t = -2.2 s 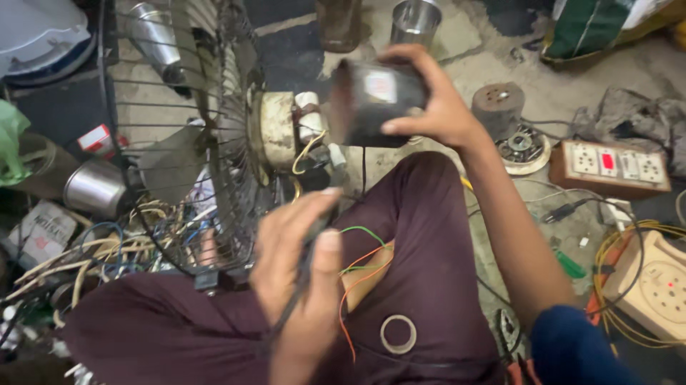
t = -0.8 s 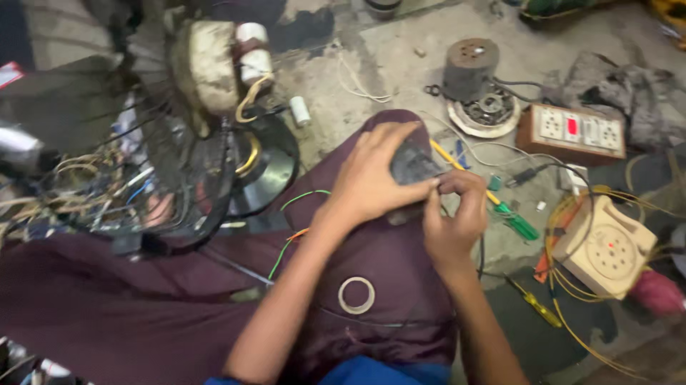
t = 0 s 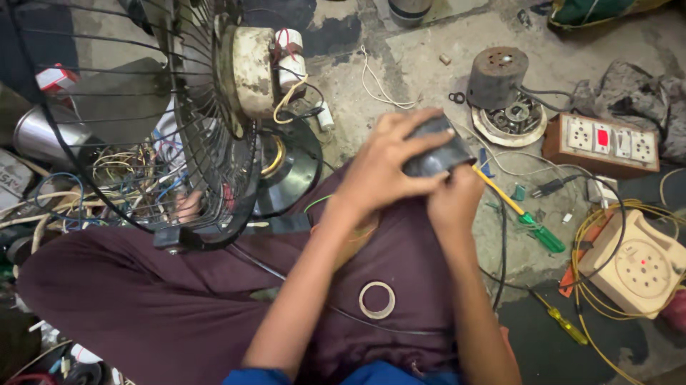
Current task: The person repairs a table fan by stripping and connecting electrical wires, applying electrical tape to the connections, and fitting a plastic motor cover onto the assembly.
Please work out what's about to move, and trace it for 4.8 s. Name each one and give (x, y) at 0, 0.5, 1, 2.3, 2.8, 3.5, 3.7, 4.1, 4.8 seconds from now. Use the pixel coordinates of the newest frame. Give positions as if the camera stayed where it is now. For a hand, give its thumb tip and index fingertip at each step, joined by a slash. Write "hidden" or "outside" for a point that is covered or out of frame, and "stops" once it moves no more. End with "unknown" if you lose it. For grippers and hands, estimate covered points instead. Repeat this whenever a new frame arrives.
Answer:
black plastic motor cover: (437, 148) (406, 147) (407, 155) stops
black power cord: (450, 180) (440, 178) (461, 197) (459, 221) (402, 225) (375, 222) (381, 226) (387, 215) (396, 216)
left hand: (436, 182)/(445, 137) (401, 122)/(397, 108) (350, 125)/(346, 127) (418, 209)/(424, 202) (398, 200)/(401, 222) (347, 214)/(363, 235) (374, 227)/(363, 237) (368, 218)/(366, 226) (389, 209)/(365, 214)
right hand: (430, 162)/(434, 149) (442, 200)/(441, 179) (461, 205)/(454, 177) (499, 243)/(473, 226) (403, 225)/(396, 216) (378, 207)/(373, 216) (374, 213)/(369, 218) (404, 219)/(382, 199) (402, 230)/(390, 225)

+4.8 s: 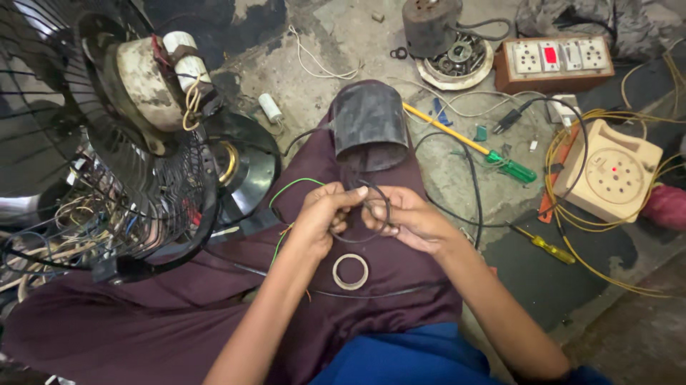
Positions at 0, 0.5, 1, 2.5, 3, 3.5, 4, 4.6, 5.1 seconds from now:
black power cord: (370, 196) (362, 168) (363, 158) (350, 150) (339, 167) (345, 167) (335, 147) (339, 159) (343, 167)
left hand: (362, 189)/(339, 200) (395, 175)/(385, 155) (344, 101)/(371, 121) (352, 149)/(361, 132) (311, 118)/(323, 116) (324, 129)/(335, 124) (336, 142)/(339, 133) (323, 154)/(336, 131) (325, 145)/(343, 144)
right hand: (376, 209)/(365, 206) (370, 164)/(358, 166) (381, 182)/(369, 179) (374, 185)/(371, 198) (372, 223)/(370, 222) (355, 221)/(369, 214) (371, 193)/(371, 183) (356, 180)/(346, 187) (353, 200)/(345, 208)

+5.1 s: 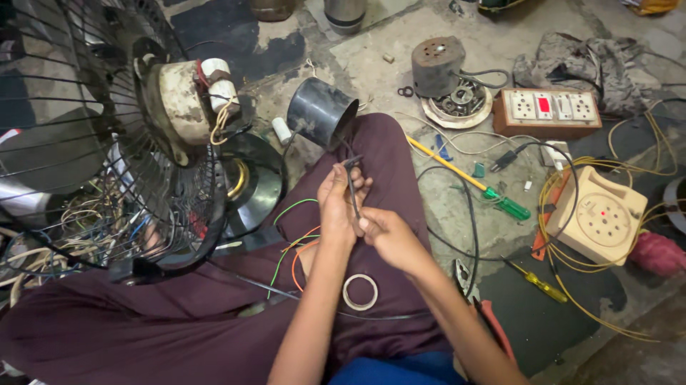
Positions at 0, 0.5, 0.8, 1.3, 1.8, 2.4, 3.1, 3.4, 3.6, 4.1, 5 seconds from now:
black plastic motor cover: (323, 113) (323, 113) (323, 113) (323, 113) (330, 140) (384, 150) (375, 181) (378, 203) (354, 219) (189, 89) (2, 12)
black power cord: (352, 187) (362, 189) (362, 175) (363, 173) (339, 198) (364, 205) (363, 214) (344, 151) (338, 139) (238, 34) (149, 113)
left hand: (336, 166)/(353, 166) (350, 159)/(365, 149) (352, 141)/(364, 139) (350, 130)/(358, 136) (337, 169)/(341, 194) (317, 137)/(320, 135) (330, 155)/(339, 146) (319, 143)/(327, 134) (307, 123)/(316, 117) (276, 137)/(245, 103) (116, 237)/(19, 226)
right hand: (359, 219)/(351, 226) (378, 221)/(379, 215) (371, 197)/(375, 203) (377, 201)/(384, 213) (364, 125)/(346, 112) (410, 138)/(377, 135) (389, 133)/(364, 143) (414, 159)/(385, 164) (406, 175)/(377, 183) (364, 35)/(311, 47) (213, 18)/outside

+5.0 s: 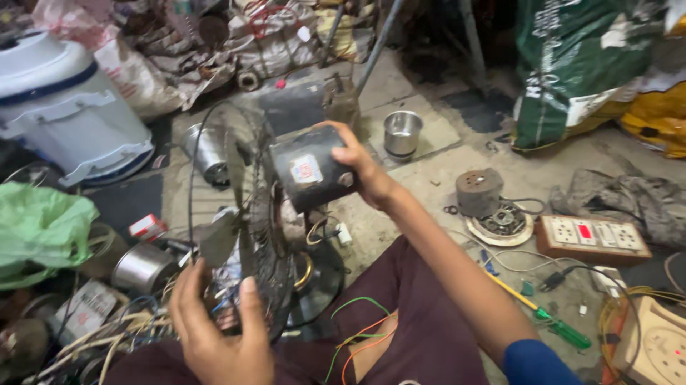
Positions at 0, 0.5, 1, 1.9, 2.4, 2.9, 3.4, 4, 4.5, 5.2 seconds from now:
black plastic motor cover: (315, 168) (307, 185) (366, 192) (341, 202) (345, 199) (405, 206) (444, 255) (424, 246) (425, 266) (417, 271)
black power cord: (281, 203) (314, 235) (339, 238) (306, 194) (311, 195) (372, 224) (483, 268) (462, 252) (446, 277) (420, 275)
left hand: (249, 286)/(202, 269) (240, 276)/(206, 260) (241, 278)/(210, 259) (221, 286)/(239, 280) (221, 287)/(241, 278) (226, 288)/(230, 263) (396, 284)/(387, 251) (398, 268)/(389, 274) (399, 286)/(388, 292) (397, 295)/(391, 298)
right hand: (338, 151)/(317, 126) (337, 166)/(318, 143) (388, 187)/(371, 158) (367, 205)/(357, 165) (372, 203)/(361, 163) (444, 210)/(419, 195) (482, 258)/(457, 239) (478, 245)/(474, 232) (496, 235)/(479, 241) (441, 251)/(433, 252)

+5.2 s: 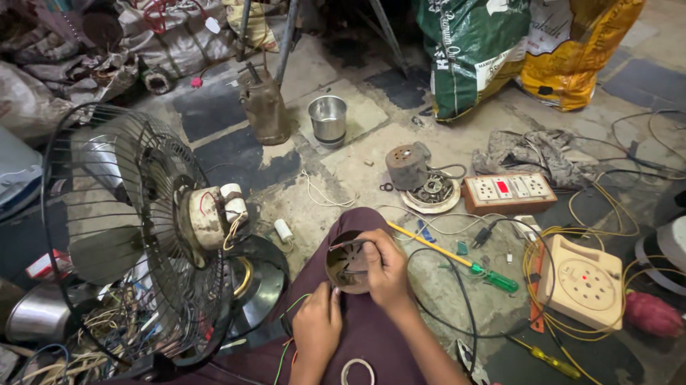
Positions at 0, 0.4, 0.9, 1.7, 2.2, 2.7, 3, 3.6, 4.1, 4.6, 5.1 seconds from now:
black plastic motor cover: (354, 262) (352, 264) (353, 266) (355, 266) (355, 266) (354, 266) (355, 259) (358, 243) (355, 245) (334, 250) (336, 261)
black power cord: (354, 267) (354, 272) (355, 273) (355, 273) (355, 273) (354, 273) (364, 268) (377, 258) (376, 259) (350, 270) (353, 277)
left hand: (336, 291)/(331, 295) (337, 293)/(332, 298) (338, 293)/(333, 296) (339, 293)/(335, 296) (340, 292)/(335, 295) (339, 292)/(334, 293) (335, 293)/(328, 289) (308, 292)/(312, 287) (306, 287)/(309, 286) (279, 287)/(286, 267) (291, 287)/(295, 274)
right hand: (366, 242)/(360, 243) (367, 246)/(361, 245) (368, 247)/(362, 246) (369, 248)/(363, 247) (368, 248)/(362, 247) (367, 248)/(361, 247) (398, 242)/(385, 242) (385, 223)/(369, 205) (392, 231)/(372, 217) (346, 243)/(345, 214) (348, 239)/(332, 227)

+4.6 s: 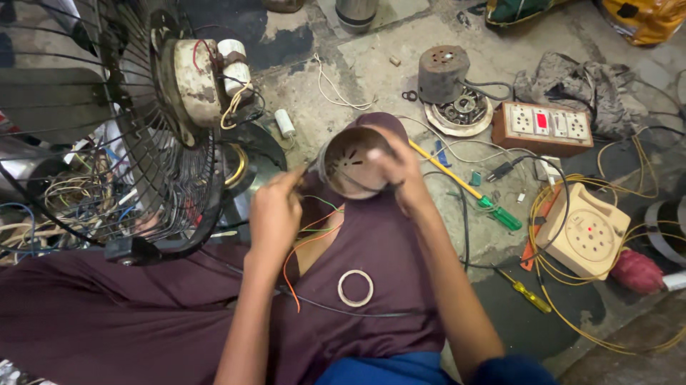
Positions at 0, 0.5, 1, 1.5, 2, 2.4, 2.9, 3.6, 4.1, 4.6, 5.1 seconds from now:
black plastic motor cover: (357, 163) (358, 174) (363, 177) (364, 175) (357, 175) (334, 180) (331, 170) (356, 169) (369, 184) (366, 175) (349, 168)
black power cord: (370, 187) (370, 195) (378, 198) (393, 199) (390, 192) (352, 206) (346, 189) (373, 197) (370, 194) (367, 191) (365, 188)
left hand: (289, 191)/(299, 171) (300, 193)/(306, 181) (296, 199)/(305, 187) (310, 192)/(300, 165) (310, 194)/(314, 177) (336, 200)/(291, 143) (331, 167)/(301, 134) (367, 191)/(339, 142) (371, 200)/(345, 155) (353, 192)/(331, 144) (330, 182)/(311, 137)
right hand: (374, 157)/(377, 123) (379, 152)/(359, 136) (389, 155)/(366, 136) (389, 157)/(366, 138) (387, 156)/(364, 137) (354, 162)/(340, 143) (342, 192)/(346, 172) (364, 200)/(369, 186) (358, 210)/(352, 194) (358, 201)/(358, 201) (365, 186)/(368, 188)

